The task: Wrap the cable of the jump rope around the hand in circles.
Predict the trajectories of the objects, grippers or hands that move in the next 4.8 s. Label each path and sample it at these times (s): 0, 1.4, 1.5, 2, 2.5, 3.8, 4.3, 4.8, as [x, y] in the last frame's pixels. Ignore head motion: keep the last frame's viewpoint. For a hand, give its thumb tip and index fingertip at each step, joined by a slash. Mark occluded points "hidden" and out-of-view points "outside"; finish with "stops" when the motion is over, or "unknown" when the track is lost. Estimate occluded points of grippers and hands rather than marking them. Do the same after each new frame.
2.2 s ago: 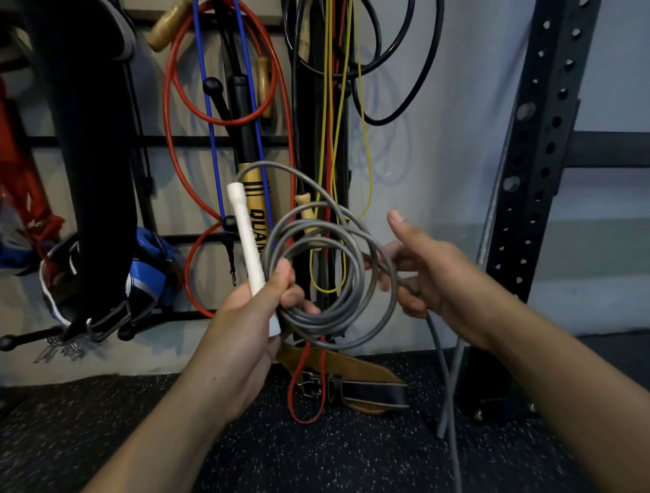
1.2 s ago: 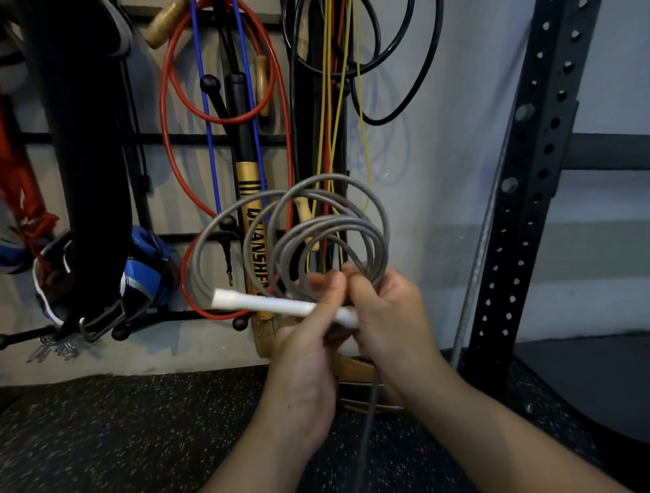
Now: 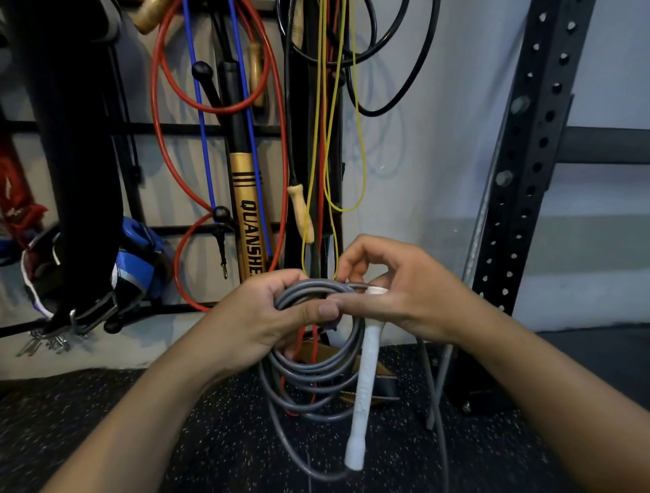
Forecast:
gray jump rope with white handle: [317, 348] [311, 277] [310, 271] [315, 268] [325, 285] [294, 218] [316, 216] [340, 340]
left hand: [339, 309]/[328, 307] [256, 227]/[255, 261] [243, 222]/[248, 268] [262, 237]/[284, 248] [303, 275]/[285, 221] [268, 227]/[317, 232] [298, 233]/[302, 226] [386, 382]/[387, 257]
right hand: [330, 304]/[347, 284] [357, 225]/[332, 272] [323, 249]/[320, 262] [333, 249]/[329, 243] [332, 255]/[325, 247] [299, 262]/[306, 245] [345, 246]/[346, 266] [343, 326]/[353, 315]

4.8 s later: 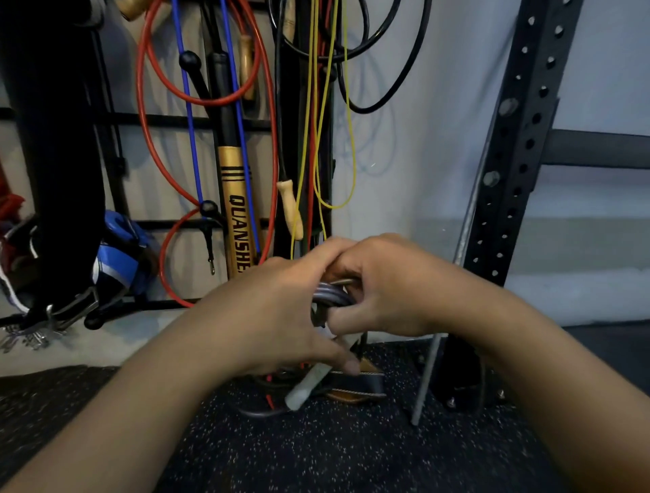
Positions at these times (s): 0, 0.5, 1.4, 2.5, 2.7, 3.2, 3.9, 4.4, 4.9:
gray jump rope with white handle: [325, 335] [300, 319] [321, 253] [295, 331] [292, 275] [263, 253] [305, 301] [298, 361] [287, 394]
left hand: [371, 378]/[374, 253] [357, 315]/[349, 231] [300, 231]/[291, 230] [314, 320]/[290, 308] [283, 244]/[274, 266] [248, 245]/[268, 263] [315, 252]/[279, 168] [319, 287]/[293, 286] [335, 327]/[302, 348]
right hand: [329, 321]/[339, 310] [350, 194]/[352, 235] [355, 215]/[345, 244] [298, 268]/[311, 293] [349, 220]/[344, 276] [286, 276]/[264, 303] [314, 283]/[332, 296] [297, 340]/[311, 288] [278, 371]/[283, 271]

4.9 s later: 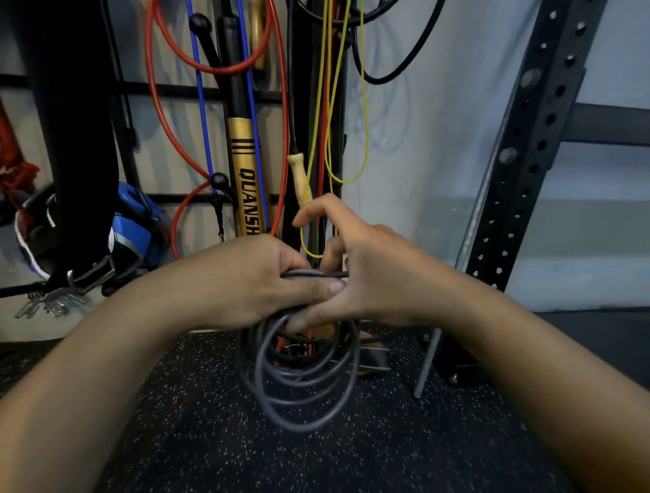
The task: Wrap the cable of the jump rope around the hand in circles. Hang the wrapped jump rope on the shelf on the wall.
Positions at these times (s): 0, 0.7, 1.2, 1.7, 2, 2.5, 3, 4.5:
gray jump rope with white handle: [301, 351] [311, 265] [316, 269] [307, 226] [292, 179] outside hidden outside
left hand: [349, 287]/[315, 311] [285, 200]/[305, 238] [308, 257]/[305, 231] [291, 196]/[282, 171] [275, 140]/[264, 116] outside unknown
right hand: [292, 329]/[297, 236] [316, 248]/[320, 260] [331, 240]/[326, 257] [322, 197]/[320, 189] [305, 144]/[308, 139] outside unknown

